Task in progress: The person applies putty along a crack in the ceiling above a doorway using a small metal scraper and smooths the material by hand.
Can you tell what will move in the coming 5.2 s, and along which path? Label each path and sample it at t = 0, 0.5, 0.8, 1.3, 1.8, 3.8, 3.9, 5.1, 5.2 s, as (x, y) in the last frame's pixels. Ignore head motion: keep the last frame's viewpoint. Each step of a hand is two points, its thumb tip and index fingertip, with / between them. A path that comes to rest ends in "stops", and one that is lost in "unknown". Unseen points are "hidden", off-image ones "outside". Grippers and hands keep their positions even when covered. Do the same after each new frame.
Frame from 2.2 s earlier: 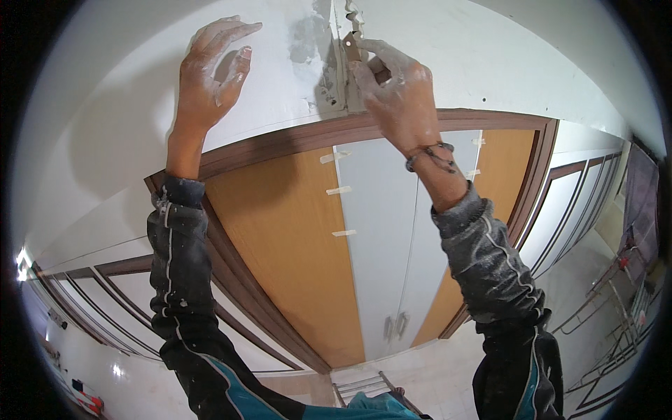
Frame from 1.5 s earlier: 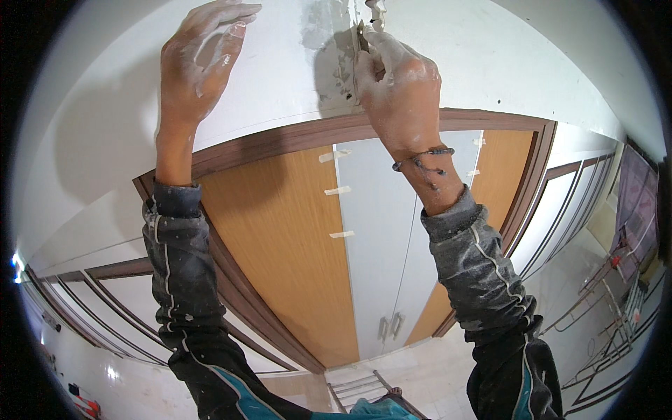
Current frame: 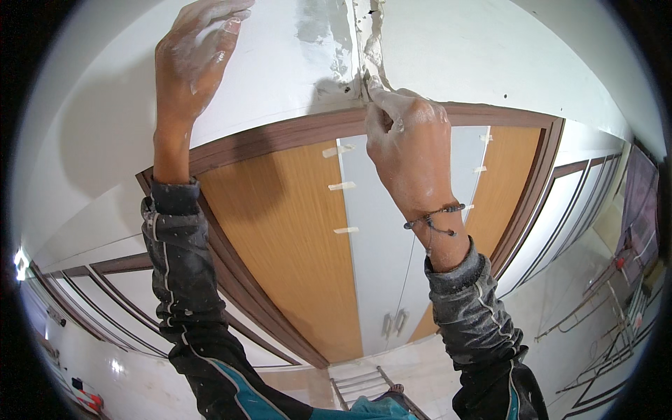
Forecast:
small metal scraper blade: (366, 89) (469, 200) (513, 239) (512, 252) (523, 263) (513, 231) (513, 215) outside outside
left hand: (230, 21)/(245, 2) (326, 44)/(343, 14) (344, 48)/(362, 28) (349, 26)/(351, 11) (345, 65)/(360, 57) (278, 22)/outside (266, 20)/outside (202, 26)/(214, 19) (196, 28)/(210, 22)
right hand: (378, 109)/(374, 102) (473, 211)/(477, 189) (514, 243)/(521, 223) (515, 255)/(522, 239) (526, 265)/(534, 248) (516, 229)/(519, 209) (516, 216)/(519, 195) outside outside

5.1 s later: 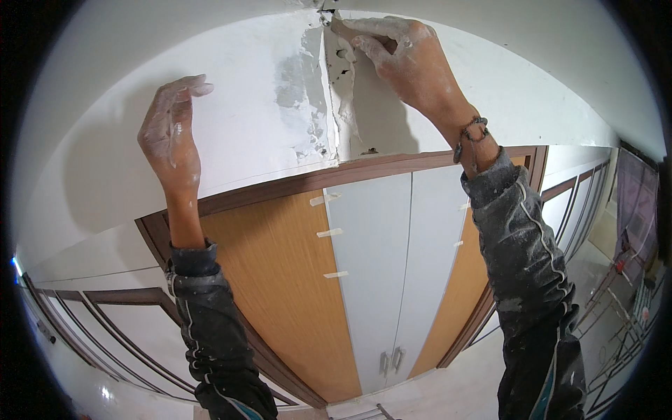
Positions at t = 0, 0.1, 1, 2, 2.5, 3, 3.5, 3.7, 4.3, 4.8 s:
small metal scraper blade: (343, 29) (344, 31) (354, 53) (364, 98) (364, 112) (349, 79) (352, 98) (353, 101) (359, 109) (347, 99)
left hand: (187, 89)/(199, 80) (182, 90)/(195, 83) (165, 91)/(183, 85) (172, 91)/(186, 84) (173, 89)/(189, 83) (180, 90)/(194, 81) (171, 89)/(180, 77) (165, 91)/(177, 78) stops
right hand: (364, 39)/(350, 26) (368, 45)/(352, 32) (375, 65)/(367, 57) (378, 103)/(364, 91) (380, 126)/(368, 104) (372, 86)/(359, 67) (373, 110)/(361, 93) (379, 110)/(365, 94) (381, 120)/(368, 106) (369, 113)/(359, 96)

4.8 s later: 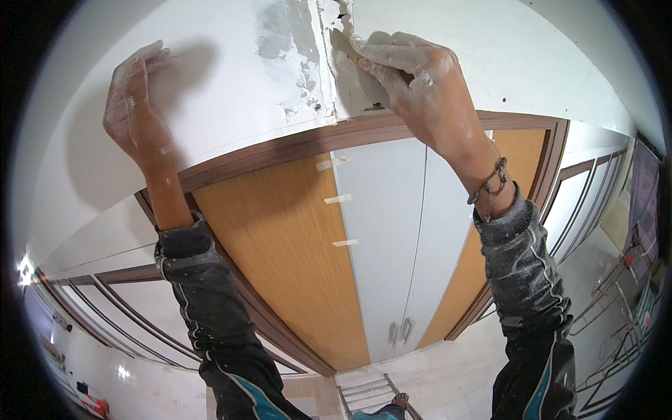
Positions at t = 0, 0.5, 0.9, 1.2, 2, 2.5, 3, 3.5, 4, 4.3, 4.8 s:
small metal scraper blade: (346, 47) (359, 101) (355, 41) (350, 77) outside outside outside outside outside outside outside
left hand: (142, 63)/(157, 48) (129, 66)/(144, 49) (141, 62)/(155, 50) (141, 63)/(155, 52) (161, 66)/(174, 49) (168, 63)/(180, 54) (197, 60)/(204, 39) (188, 60)/(196, 42) (181, 60)/(188, 45) stops
right hand: (373, 63)/(361, 43) (409, 124)/(377, 102) (387, 55)/(373, 36) (384, 88)/(369, 74) outside outside outside outside outside outside outside

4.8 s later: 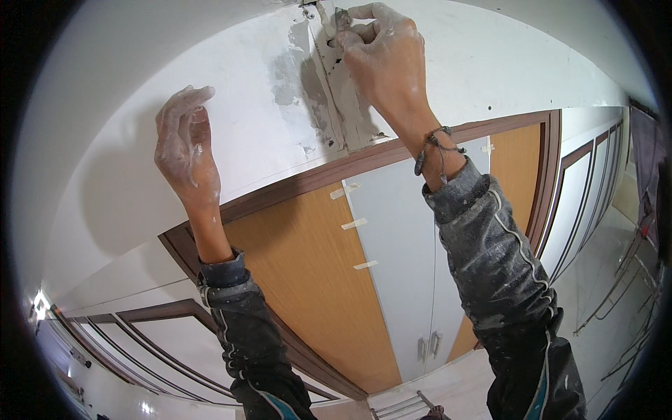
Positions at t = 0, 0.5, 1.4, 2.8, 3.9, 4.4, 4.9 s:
small metal scraper blade: (342, 21) (346, 18) (344, 26) (343, 38) (327, 26) (330, 36) (330, 35)
left hand: (204, 106)/(206, 92) (203, 103)/(208, 92) (194, 111)/(199, 96) (177, 114)/(186, 98) (171, 122)/(179, 101) (174, 122)/(180, 101) (169, 126)/(178, 107)
right hand: (349, 31)/(352, 22) (357, 23)/(355, 15) (353, 38)/(353, 22) (383, 44)/(358, 36) (351, 31)/(349, 20) (362, 41)/(354, 33) (370, 42)/(360, 30)

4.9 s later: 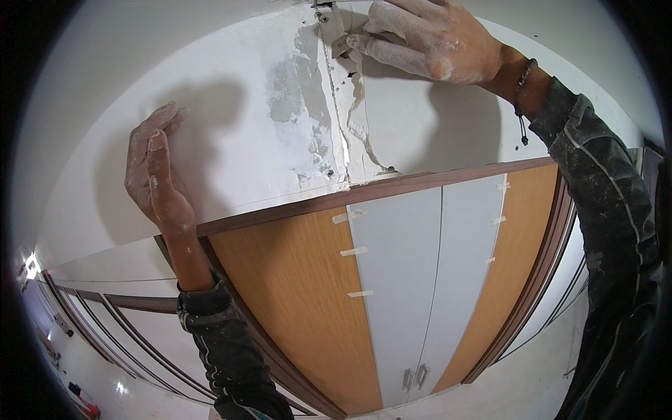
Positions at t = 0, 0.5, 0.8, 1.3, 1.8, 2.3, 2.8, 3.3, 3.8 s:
small metal scraper blade: (344, 44) (345, 40) (354, 6) (347, 42) (344, 39) (349, 31) (344, 4) (340, 36) (342, 36)
left hand: (155, 130)/(169, 109) (160, 131)/(175, 111) (159, 130)/(174, 108) (171, 131)/(183, 112) (157, 138)/(172, 115) (157, 140)/(171, 116) (151, 142)/(165, 118) (168, 139)/(179, 116) (148, 148)/(163, 123)
right hand: (390, 57)/(379, 42) (400, 54)/(381, 40) (407, 23)/(385, 6) (403, 57)/(369, 43) (389, 44)/(367, 27) (400, 44)/(377, 22) (392, 27)/(371, 6) (397, 52)/(362, 31) (395, 46)/(372, 26)

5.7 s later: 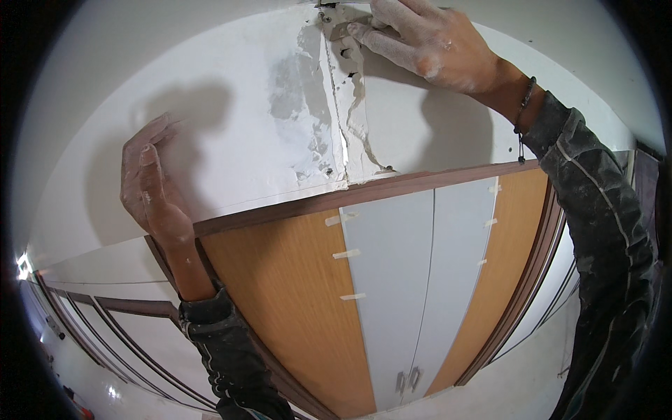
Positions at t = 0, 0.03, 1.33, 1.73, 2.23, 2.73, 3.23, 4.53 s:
small metal scraper blade: (344, 29) (344, 30) (349, 18) (342, 13) (353, 15) (355, 12) (344, 8) (536, 282)
left hand: (147, 148)/(160, 122) (144, 149)/(157, 123) (142, 162)/(158, 127) (134, 166)/(156, 127) (150, 162)/(165, 122) (137, 167)/(155, 129) (152, 160)/(167, 124) (345, 24)/(331, 10)
right hand: (392, 45)/(374, 28) (391, 45)/(374, 28) (400, 35)/(377, 16) (388, 31)/(366, 16) (397, 33)/(377, 17) (395, 37)/(375, 13) (385, 27)/(369, 8) (537, 276)/(537, 262)

